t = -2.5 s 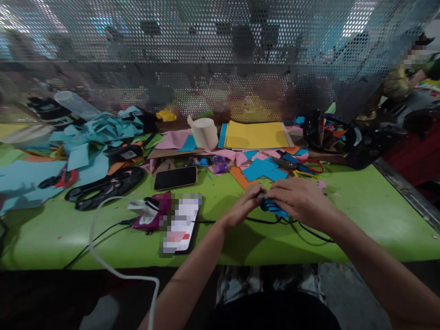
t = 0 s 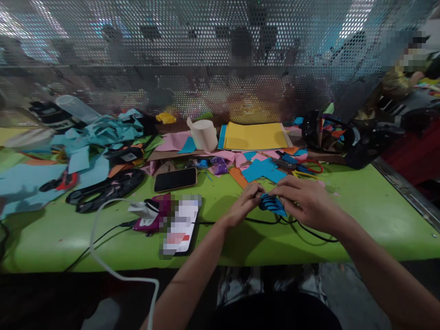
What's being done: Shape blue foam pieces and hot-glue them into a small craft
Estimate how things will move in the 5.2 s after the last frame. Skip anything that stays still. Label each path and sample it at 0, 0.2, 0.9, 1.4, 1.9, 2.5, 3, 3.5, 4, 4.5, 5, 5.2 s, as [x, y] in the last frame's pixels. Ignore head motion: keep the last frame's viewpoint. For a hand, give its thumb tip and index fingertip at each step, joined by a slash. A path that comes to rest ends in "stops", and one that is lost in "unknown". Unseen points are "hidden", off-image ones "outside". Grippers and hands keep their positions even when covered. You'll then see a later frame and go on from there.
blue layered foam craft: [272, 204] [272, 203] [271, 205] [272, 206] [272, 206] [271, 206] [271, 205] [272, 200] [272, 188] [264, 197] stops
left hand: [262, 197]/[265, 198] [263, 197]/[265, 198] [262, 197]/[264, 198] [263, 195]/[265, 198] [263, 198]/[265, 198] [263, 195]/[264, 198] [262, 195]/[265, 197] [272, 216]/[265, 193] [263, 190]/[263, 174] [262, 194]/[257, 180] [266, 197]/[263, 185] [268, 201]/[266, 185]
right hand: [283, 197]/[269, 195] [281, 199]/[264, 194] [281, 201]/[263, 198] [283, 201]/[264, 200] [284, 201]/[264, 198] [283, 203]/[265, 201] [280, 206]/[265, 202] [272, 210]/[266, 197] [273, 194]/[269, 183] [269, 207]/[261, 189] [272, 205]/[265, 196] [273, 205]/[266, 197]

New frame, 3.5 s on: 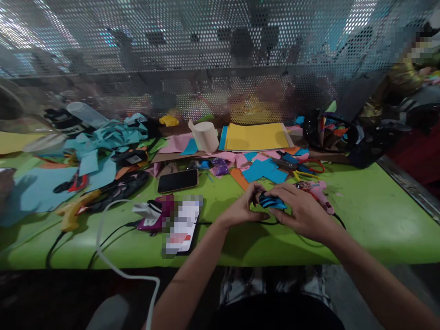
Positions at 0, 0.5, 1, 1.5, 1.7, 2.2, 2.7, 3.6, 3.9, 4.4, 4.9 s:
blue layered foam craft: [271, 201] [271, 189] [264, 198] [261, 198] [262, 197] [263, 199] [260, 198] [264, 198] [264, 198] [261, 198] [256, 198]
left hand: [271, 217]/[265, 194] [263, 190]/[262, 174] [262, 195]/[257, 180] [265, 198]/[263, 185] [268, 201]/[266, 186] [267, 204]/[268, 187] [263, 200]/[264, 187] [269, 202]/[269, 188] [269, 203]/[269, 188] [266, 202]/[267, 188] [261, 200]/[263, 188]
right hand: [270, 211]/[265, 198] [271, 195]/[268, 184] [268, 207]/[260, 190] [271, 205]/[265, 197] [272, 205]/[265, 198] [273, 206]/[266, 199] [304, 196]/[297, 191] [278, 209]/[270, 201] [279, 209]/[270, 202] [303, 198]/[298, 190] [317, 197]/[321, 198]

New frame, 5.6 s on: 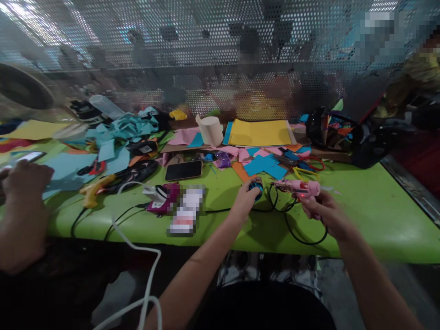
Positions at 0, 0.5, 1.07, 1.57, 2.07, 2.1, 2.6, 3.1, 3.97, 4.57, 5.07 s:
pink hot glue gun: [303, 190] [293, 196] [290, 195] [289, 195] [291, 197] [291, 197] [291, 198] [290, 197] [302, 191] [309, 188] [314, 188]
right hand: [301, 198]/[302, 201] [285, 204]/[285, 209] [281, 203]/[277, 199] [281, 203]/[277, 197] [285, 205]/[278, 197] [284, 205]/[278, 197] [284, 206]/[279, 199] [281, 204]/[278, 200] unknown

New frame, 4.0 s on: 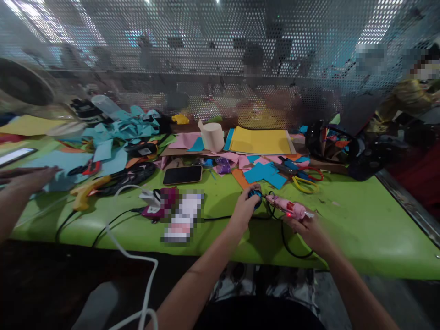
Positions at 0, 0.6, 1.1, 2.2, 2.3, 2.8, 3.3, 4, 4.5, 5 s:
blue layered foam craft: [254, 197] [253, 198] [256, 199] [268, 208] stops
pink hot glue gun: [302, 201] [309, 198] [313, 198] [317, 197] stops
left hand: [259, 199]/[262, 188] [258, 199]/[259, 188] [260, 199]/[259, 187] [269, 209]/[266, 187] stops

